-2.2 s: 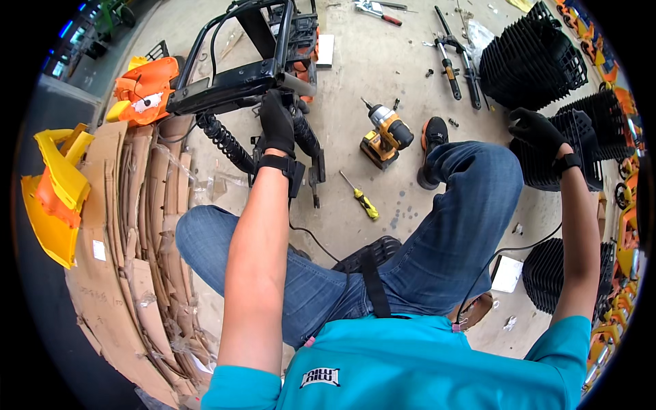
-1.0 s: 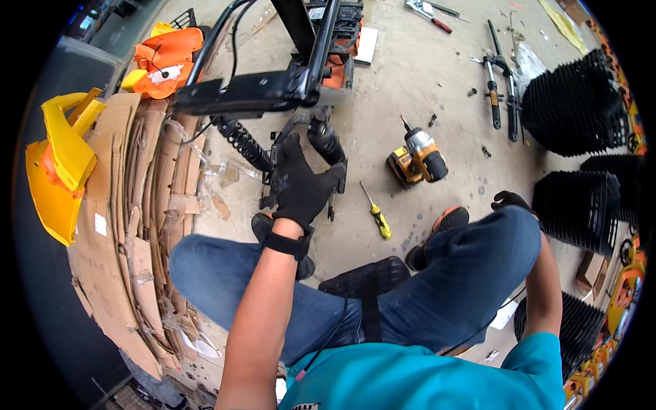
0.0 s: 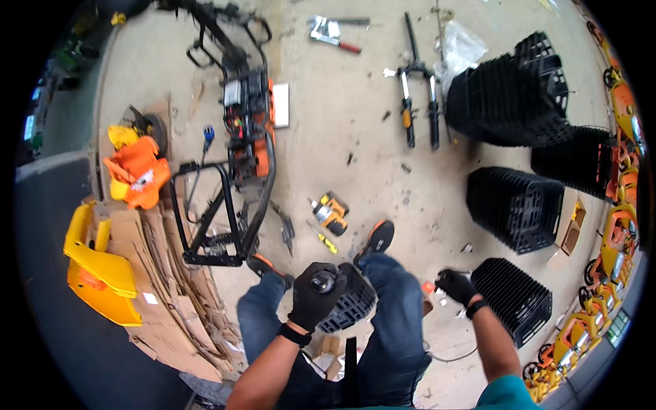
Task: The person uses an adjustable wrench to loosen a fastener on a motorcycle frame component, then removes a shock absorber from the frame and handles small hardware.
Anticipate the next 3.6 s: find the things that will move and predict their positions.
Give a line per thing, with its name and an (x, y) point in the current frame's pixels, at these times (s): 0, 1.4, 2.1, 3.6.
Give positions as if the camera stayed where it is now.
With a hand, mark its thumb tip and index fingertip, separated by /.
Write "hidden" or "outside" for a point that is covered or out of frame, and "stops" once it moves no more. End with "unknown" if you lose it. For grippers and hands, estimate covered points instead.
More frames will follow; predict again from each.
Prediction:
large silver adjustable wrench: hidden outside outside (275, 60)
black coil shock absorber: (324, 280) hidden hidden (522, 170)
left hand: (341, 278)/(334, 272) (292, 111)/(285, 117) (488, 62)/(489, 62) (509, 150)/(512, 147)
right hand: (436, 283)/(440, 275) outside outside (297, 31)/(298, 30)

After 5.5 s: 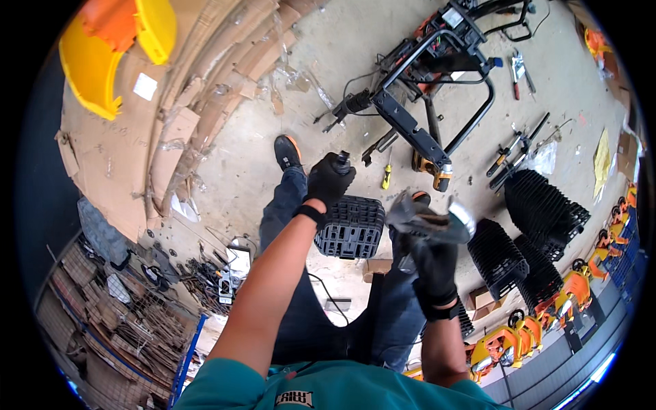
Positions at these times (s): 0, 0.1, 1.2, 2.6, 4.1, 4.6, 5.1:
large silver adjustable wrench: (425, 225) (405, 220) (375, 159) (392, 179) (387, 171) (383, 168) (379, 166)
black coil shock absorber: (341, 161) (349, 161) (355, 178) stops
left hand: (353, 171)/(342, 163) (355, 167)/(345, 160) (345, 108)/(350, 114) (404, 153)/(403, 149) (412, 142)/(408, 139) (407, 140)/(407, 131) (401, 138)/(404, 130)
right hand: (413, 240)/(413, 213) (389, 230)/(391, 208) (377, 147)/(373, 144) (400, 169)/(395, 163) (389, 168)/(400, 157) (396, 160)/(395, 153) (394, 154)/(390, 147)

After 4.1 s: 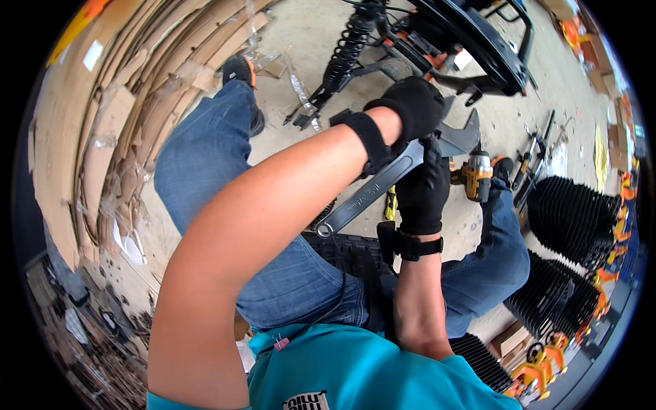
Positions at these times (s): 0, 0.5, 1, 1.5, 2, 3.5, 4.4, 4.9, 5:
large silver adjustable wrench: (406, 162) (397, 158) (391, 152) (385, 152) (410, 161) (397, 174) (389, 179) (384, 165) (381, 160)
left hand: (442, 101)/(432, 107) (434, 99)/(428, 93) (425, 92)/(424, 88) (365, 188)/(368, 165) (395, 202)/(398, 195) (385, 207)/(385, 201) (382, 204)/(380, 199) (377, 195)/(372, 188) (379, 191)/(371, 183)
right hand: (409, 152)/(426, 131) (422, 134)/(416, 127) (416, 123)/(406, 118) (410, 127)/(395, 118) (444, 144)/(424, 135) (419, 151)/(411, 141) (415, 148)/(403, 139) (413, 131)/(399, 125) (412, 129)/(398, 122)

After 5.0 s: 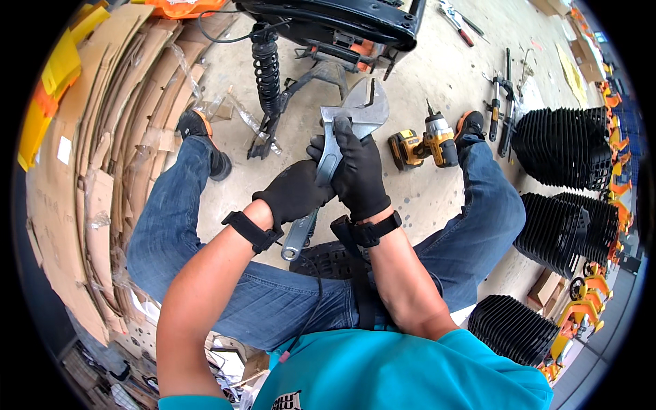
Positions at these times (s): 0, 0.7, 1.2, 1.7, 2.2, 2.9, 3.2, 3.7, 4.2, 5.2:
large silver adjustable wrench: (328, 164) (319, 142) (310, 132) (306, 130) (301, 128) stops
left hand: (337, 193)/(330, 188) (320, 170)/(306, 152) (307, 156)/(297, 136) (303, 149)/(296, 131) (295, 150)/(292, 128) (295, 151)/(291, 129) (293, 151)/(292, 127) (287, 169)/(273, 157) (278, 165)/(269, 152) (276, 160)/(270, 142)
right hand: (344, 124)/(331, 123) (341, 110)/(328, 104) (333, 98)/(324, 94) (330, 96)/(323, 91) (321, 96)/(317, 89) (326, 92)/(316, 89) (323, 88)/(309, 83) (328, 88)/(309, 82) (320, 87)/(308, 81) (301, 169)/(307, 158)

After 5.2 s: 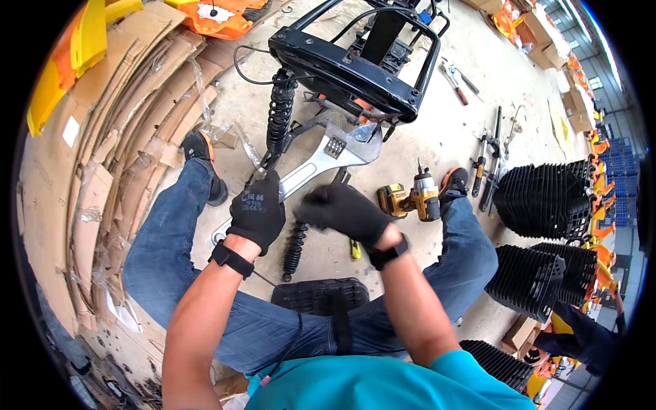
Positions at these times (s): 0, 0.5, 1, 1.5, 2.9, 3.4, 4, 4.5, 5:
large silver adjustable wrench: (301, 176) (299, 175) (300, 175) (298, 180) (291, 183) (290, 180) (300, 224) (355, 201) (356, 208)
left hand: (275, 199)/(272, 181) (273, 192)/(272, 181) (270, 194)/(269, 178) (267, 198)/(267, 181) (260, 202)/(260, 188) (257, 197)/(259, 186) (282, 230)/(283, 225) (345, 219)/(340, 216) (277, 195)/(272, 200)
right hand: (301, 212)/(305, 202) (370, 85)/(377, 76) (365, 94)/(378, 78) (363, 107)/(376, 89) (367, 110)/(376, 92) (365, 117)/(374, 100) (406, 123)/(422, 97) (344, 211)/(338, 225) (351, 205)/(346, 204)

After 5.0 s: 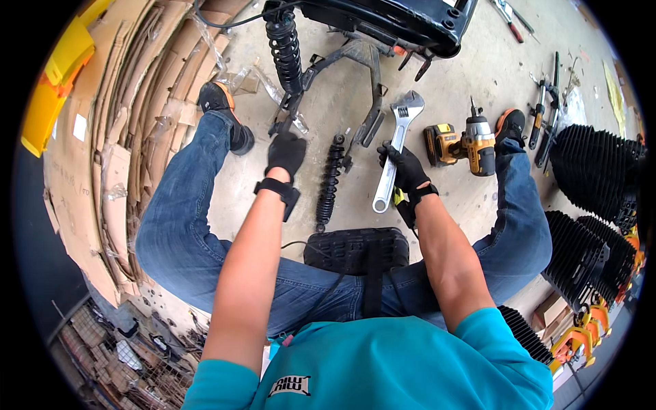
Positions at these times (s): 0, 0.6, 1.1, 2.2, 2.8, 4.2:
black coil shock absorber: (330, 184) (325, 181) (354, 178) (375, 147) (374, 130) (385, 111)
left hand: (304, 141)/(300, 146) (333, 186)/(319, 175) (349, 174)/(353, 147) (392, 82)/(394, 69) (396, 80)/(397, 62) (396, 86)/(402, 65)
right hand: (390, 147)/(385, 145) (373, 167)/(379, 176) (332, 202)/(325, 183) (335, 171)/(341, 159) (338, 164)/(339, 151) (343, 159)/(340, 143)

